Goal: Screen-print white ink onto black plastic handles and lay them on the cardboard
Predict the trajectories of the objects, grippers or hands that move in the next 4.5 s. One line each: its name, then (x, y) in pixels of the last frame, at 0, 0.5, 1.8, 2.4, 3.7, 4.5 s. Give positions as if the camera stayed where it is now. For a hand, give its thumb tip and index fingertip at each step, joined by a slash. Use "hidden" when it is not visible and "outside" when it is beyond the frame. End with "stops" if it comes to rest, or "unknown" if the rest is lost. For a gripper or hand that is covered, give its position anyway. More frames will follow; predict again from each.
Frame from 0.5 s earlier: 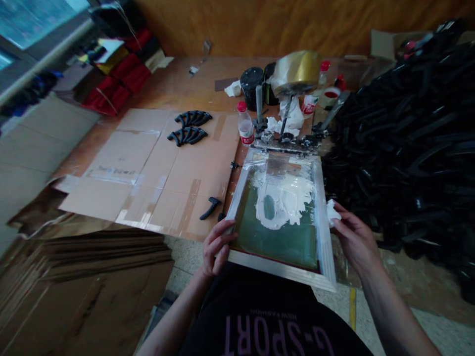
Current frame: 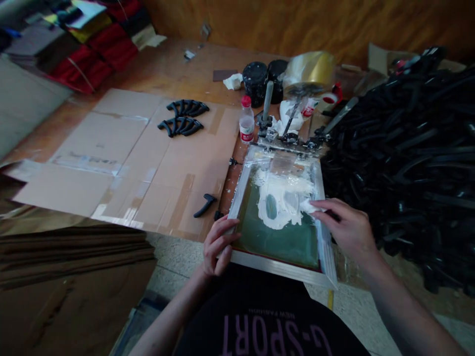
crumpled white tissue: (307, 207) (270, 202) (276, 218) (305, 209) (297, 211) (269, 202)
right hand: (314, 211)/(311, 204) (272, 202)/(272, 210) (280, 216)/(278, 220) (305, 208)/(303, 208) (295, 209)/(293, 208) (272, 202)/(271, 206)

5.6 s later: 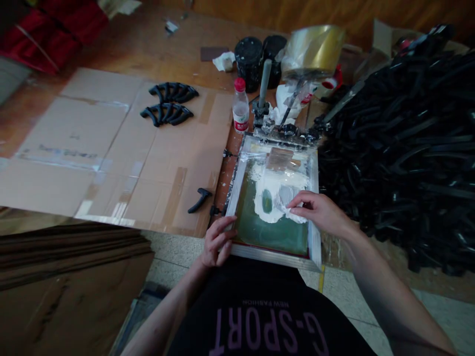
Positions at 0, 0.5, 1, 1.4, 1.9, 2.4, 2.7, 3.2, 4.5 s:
crumpled white tissue: (295, 213) (265, 194) (266, 214) (297, 212) (313, 204) (319, 201) (310, 203) (270, 200) (275, 195)
right hand: (290, 210)/(287, 209) (269, 195)/(264, 197) (271, 213)/(266, 215) (296, 213)/(294, 207) (316, 204)/(315, 196) (324, 202)/(324, 191) (308, 206)/(310, 197) (276, 206)/(269, 201) (278, 196)/(274, 194)

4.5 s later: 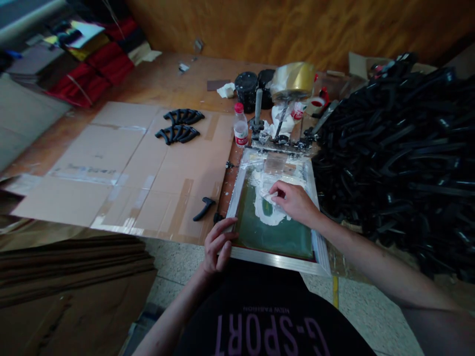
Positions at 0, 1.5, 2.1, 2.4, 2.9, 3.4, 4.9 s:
aluminium screen-printing frame with green mesh: (276, 206) (277, 207) (278, 207) (287, 209) (302, 154) (319, 155) (319, 155)
crumpled white tissue: (272, 197) (327, 197) (338, 197) (366, 197) (320, 214) (255, 213) hidden
left hand: (227, 243)/(238, 238) (227, 243)/(238, 237) (226, 243)/(238, 236) (215, 239)/(234, 220) (185, 163)/(213, 116) (240, 225)/(242, 213) (194, 200)/(198, 198)
right hand: (275, 198)/(271, 196) (332, 201)/(334, 193) (343, 201)/(347, 191) (368, 203)/(376, 194) (324, 219)/(325, 210) (258, 218)/(261, 211) (265, 218)/(262, 225)

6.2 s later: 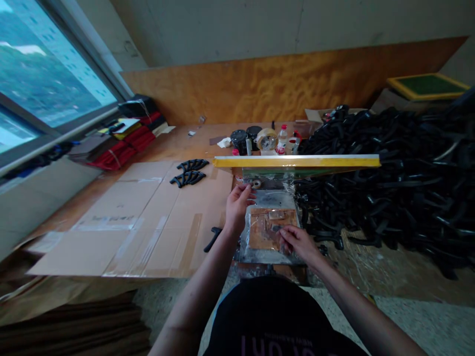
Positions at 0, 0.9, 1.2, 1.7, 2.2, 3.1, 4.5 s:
strip of clear tape: (275, 228) (271, 229) (268, 228) (269, 226) (263, 206) (249, 184) (252, 187)
left hand: (250, 187)/(251, 188) (245, 174)/(250, 177) (248, 175)/(248, 177) (246, 175)/(248, 177) (246, 178)/(246, 181) (245, 180)/(247, 182) (247, 187)/(248, 188)
right hand: (279, 230)/(278, 237) (277, 228)/(275, 235) (275, 225)/(274, 232) (272, 223)/(271, 229) (267, 200)/(266, 205) (251, 177)/(253, 185) (255, 180)/(255, 188)

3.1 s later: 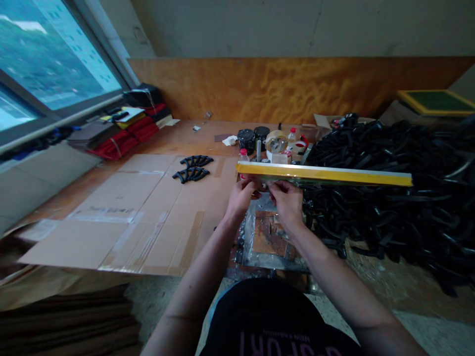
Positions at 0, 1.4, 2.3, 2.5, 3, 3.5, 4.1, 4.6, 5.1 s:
left hand: (260, 184)/(261, 186) (259, 190)/(260, 192) (252, 187)/(250, 190) (251, 187)/(248, 190) (252, 188)/(250, 191) (254, 186)/(253, 189) (256, 186)/(258, 188) stops
right hand: (268, 181)/(268, 189) (270, 184)/(268, 192) (262, 188)/(261, 197) (260, 188)/(260, 197) (260, 189)/(259, 196) (262, 189)/(261, 195) (264, 187)/(264, 191) (267, 188)/(267, 191) (269, 187)/(268, 190)

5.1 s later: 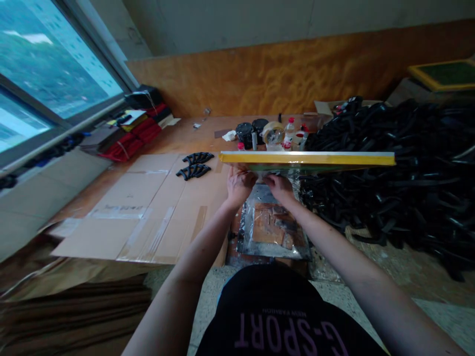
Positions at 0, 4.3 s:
left hand: (255, 178)/(254, 181) (250, 153)/(249, 152)

